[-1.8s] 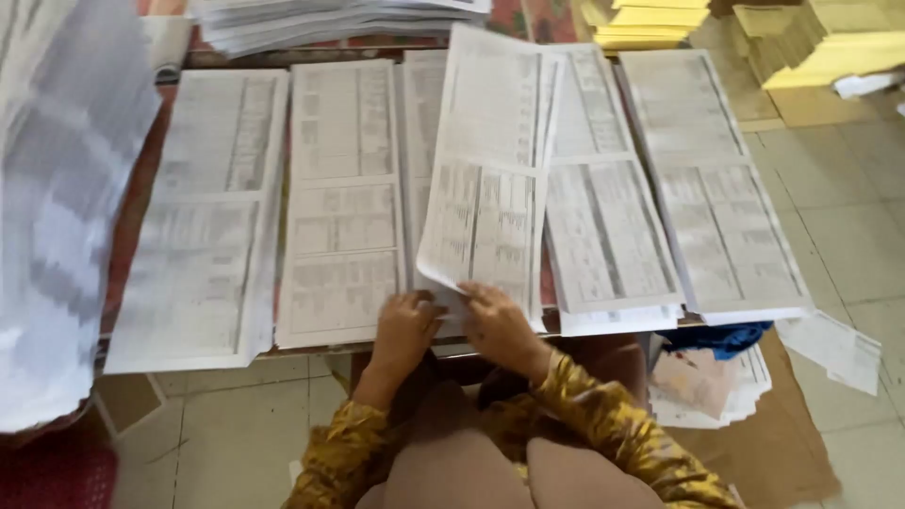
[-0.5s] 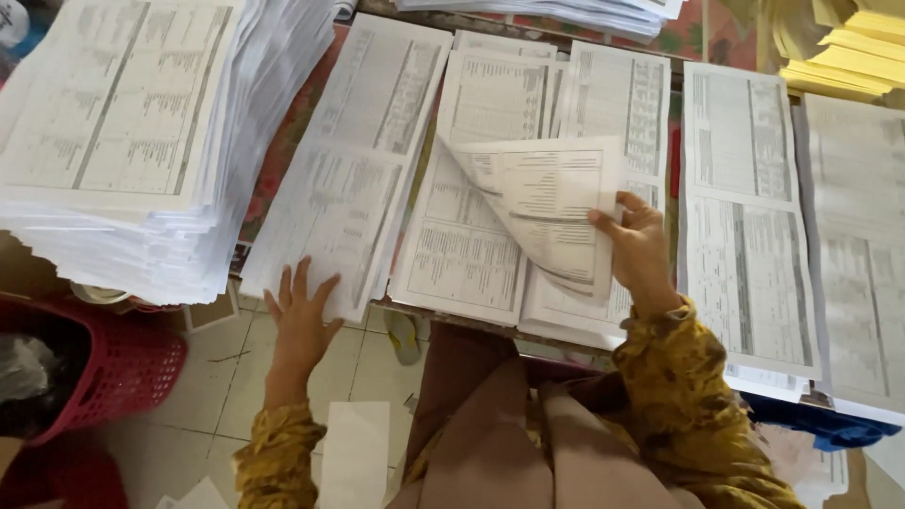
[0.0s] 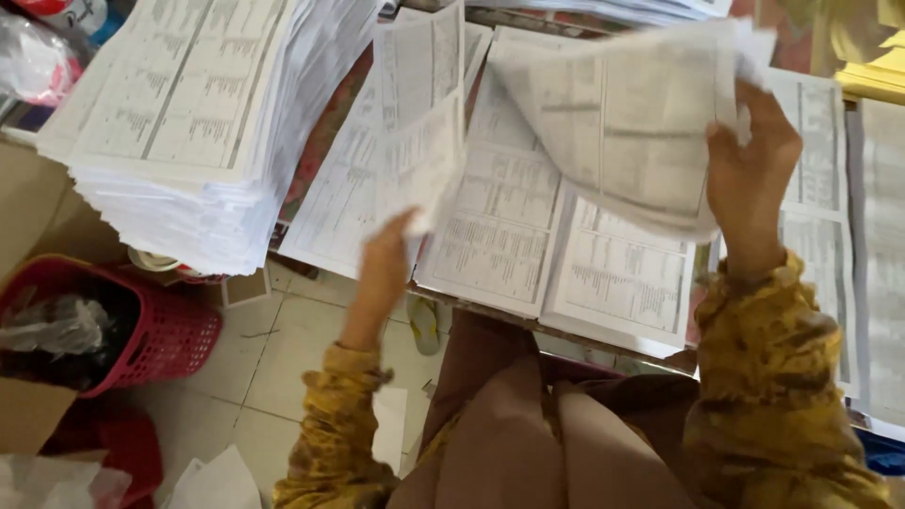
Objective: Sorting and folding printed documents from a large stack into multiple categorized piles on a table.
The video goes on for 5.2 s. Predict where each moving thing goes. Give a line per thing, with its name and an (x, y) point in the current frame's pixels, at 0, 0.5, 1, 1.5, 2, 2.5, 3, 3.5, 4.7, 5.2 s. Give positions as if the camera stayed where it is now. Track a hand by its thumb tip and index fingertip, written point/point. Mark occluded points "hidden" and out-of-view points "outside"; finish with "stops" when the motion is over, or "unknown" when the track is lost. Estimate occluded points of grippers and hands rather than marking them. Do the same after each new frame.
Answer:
bunch of long printed sheets: (608, 120) (497, 161) (495, 186) (479, 197) (474, 258) (603, 246) (631, 264) (596, 289) (612, 265) (567, 217)
left hand: (403, 235)/(416, 210) (440, 346)/(441, 296) (412, 314)/(423, 295) (390, 322)/(398, 325) (262, 342)/(272, 334) (364, 231)/(367, 241) (435, 220)/(435, 220) (446, 231)/(433, 225) (427, 229)/(434, 223) (318, 248)/(328, 231)
right hand: (723, 128)/(733, 81) (468, 275)/(438, 261) (446, 314)/(417, 269) (552, 265)/(545, 253) (731, 219)/(679, 207) (864, 307)/(869, 278) (821, 318)/(817, 338) (772, 336)/(796, 317) (833, 351)/(838, 340) (861, 304)/(805, 296)

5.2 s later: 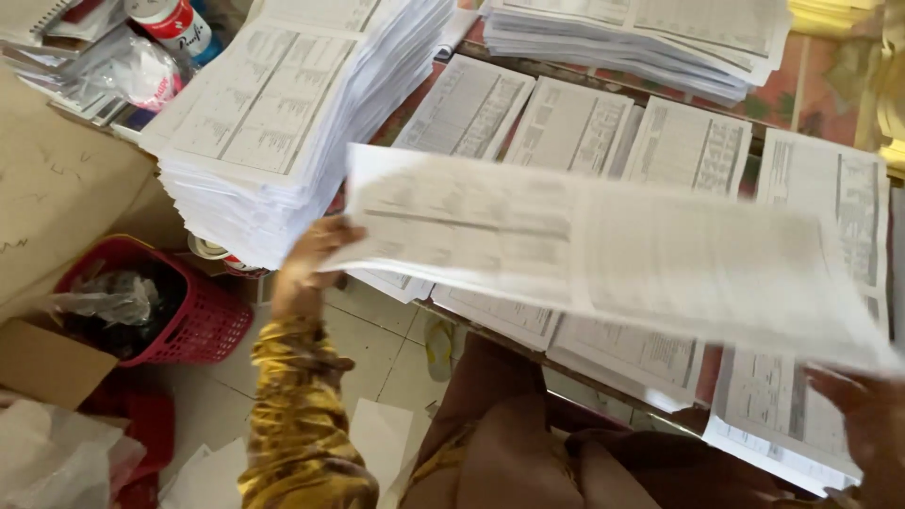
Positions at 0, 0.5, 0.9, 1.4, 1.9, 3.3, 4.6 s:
bunch of long printed sheets: (583, 247) (281, 16) (304, 28) (302, 34) hidden hidden (326, 55)
bunch of long printed sheets: outside outside outside outside outside outside (616, 197)
left hand: (352, 248)/(363, 233) (188, 140)/(181, 119) (215, 151)/(203, 157) (203, 148)/(188, 147) unknown
right hand: (883, 374)/(826, 359) (795, 393)/(788, 386) (798, 394)/(791, 387) (799, 391)/(791, 383) (837, 418)/(844, 404) outside (549, 301)/(542, 290)

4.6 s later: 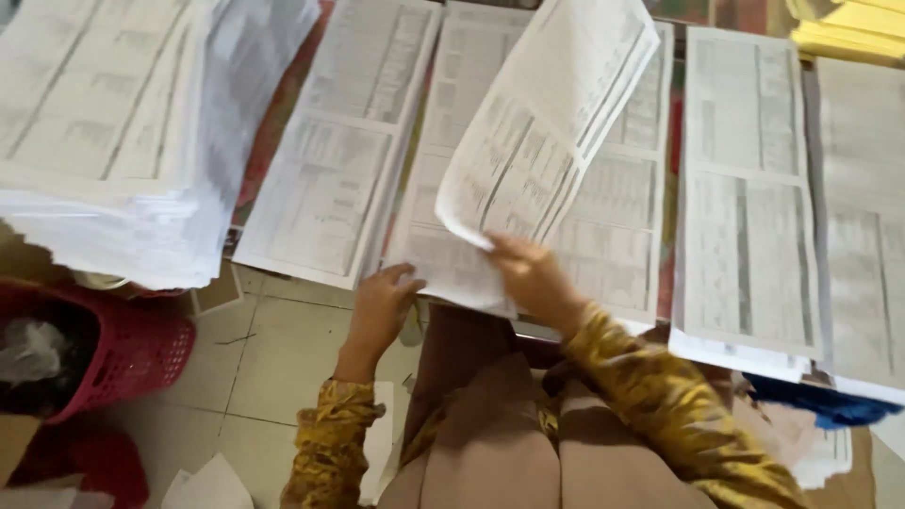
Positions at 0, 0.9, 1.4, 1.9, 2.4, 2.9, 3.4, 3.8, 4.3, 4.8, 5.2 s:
bunch of long printed sheets: (544, 130) (544, 144) (463, 55) (407, 176) (405, 177) (410, 175) (413, 171) (405, 177) (470, 212) (654, 249) (689, 241)
left hand: (417, 292)/(424, 284) (263, 228)/(268, 224) (418, 303)/(432, 283) (375, 330)/(382, 317) (385, 327)/(394, 305) (385, 318)/(386, 292) (390, 316)/(402, 293) (394, 324)/(384, 314) (279, 327)/(290, 304) (397, 198)/(377, 214) (445, 191)/(451, 168)
right hand: (494, 261)/(485, 251) (628, 164)/(649, 158) (490, 129)/(471, 120) (399, 303)/(381, 301) (391, 337)/(360, 300) (418, 324)/(390, 287) (411, 327)/(394, 309) (463, 296)/(450, 260) (741, 219)/(678, 218) outside/(896, 326) (876, 331)/(884, 328)

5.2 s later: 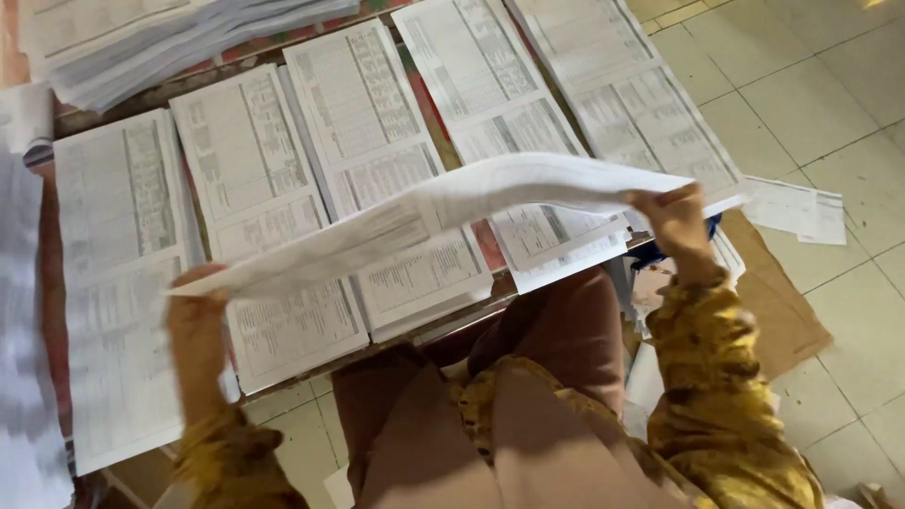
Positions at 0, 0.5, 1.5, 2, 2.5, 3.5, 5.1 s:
bunch of long printed sheets: (438, 212) (419, 248) (417, 250) (419, 203) (344, 250) outside hidden
left hand: (219, 293)/(214, 268) (235, 282)/(230, 273) (237, 298)/(225, 282) (236, 301)/(234, 285) (82, 430)/(90, 409) outside (146, 283)/(142, 273)
right hand: (619, 193)/(625, 186) (580, 205)/(591, 180) (599, 198)/(595, 180) unknown

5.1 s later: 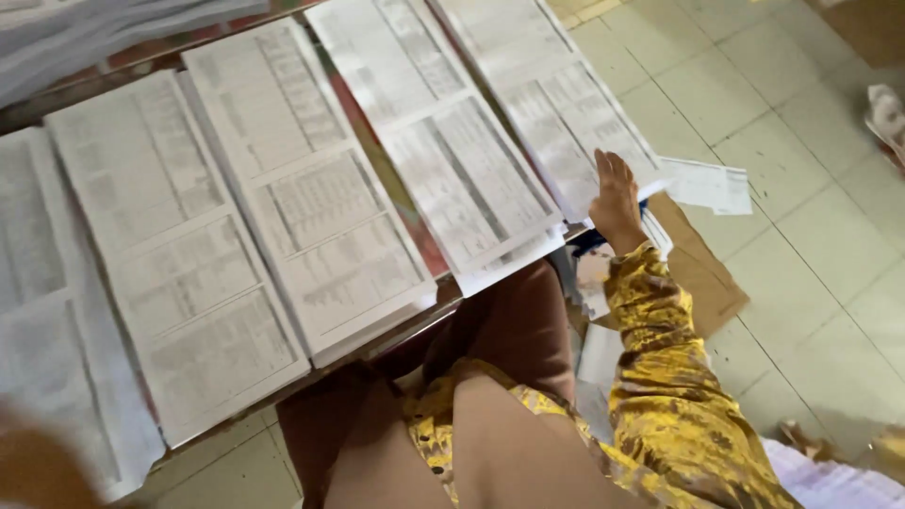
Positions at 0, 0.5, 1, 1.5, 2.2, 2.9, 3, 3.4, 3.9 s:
bunch of long printed sheets: (544, 78) (546, 69) (418, 134) (407, 94) (283, 174) (181, 226) (167, 249) (191, 247) (225, 153)
left hand: (42, 336)/(36, 324) (484, 273)/(478, 218) (478, 255)/(475, 255) (373, 306)/(332, 258) (299, 310)/(296, 293) (223, 400)/(219, 398) (214, 394)/(206, 400) (156, 482)/(98, 455) (2, 457)/(3, 440)
right hand: (603, 201)/(596, 152) (629, 142)/(626, 156) (483, 264)/(477, 243) (502, 134)/(479, 105) (361, 294)/(358, 292) (230, 401)/(219, 381) (235, 399)/(232, 387) (212, 239)/(224, 248) (272, 125)/(254, 105)

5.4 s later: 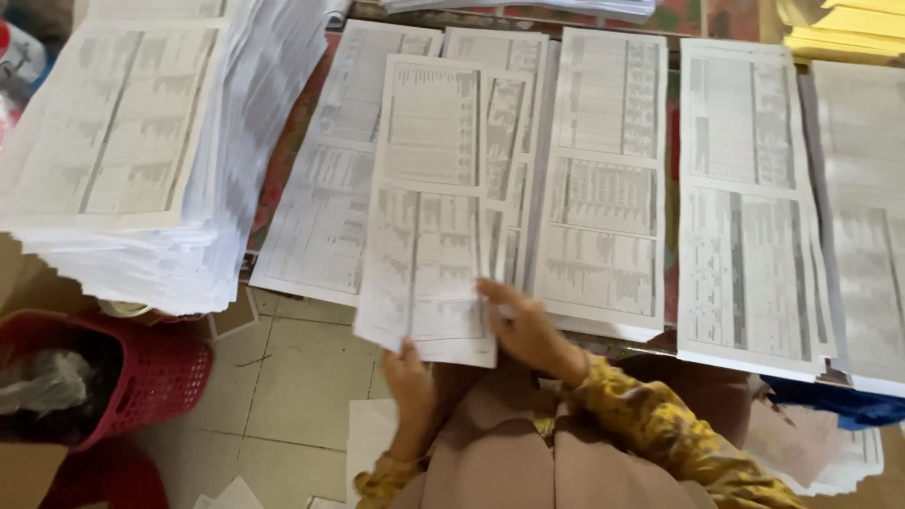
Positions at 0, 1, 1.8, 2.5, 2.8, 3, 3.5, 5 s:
bunch of long printed sheets: (428, 195) (575, 248) (605, 232) (561, 269) (573, 261) (595, 220) (588, 235) (613, 234)
left hand: (407, 339)/(421, 337) (349, 243)/(360, 233) (405, 196)/(405, 185) (418, 233)/(409, 233) (407, 221)/(402, 205) (394, 214)/(400, 189) (402, 232)/(410, 228) (403, 228)/(403, 202)
right hand: (487, 308)/(476, 283) (829, 279)/(815, 268) (796, 278)/(798, 271) (744, 289)/(752, 274) (763, 287)/(759, 284) (823, 292)/(822, 294) (803, 300)/(805, 304) (834, 298)/(822, 325)

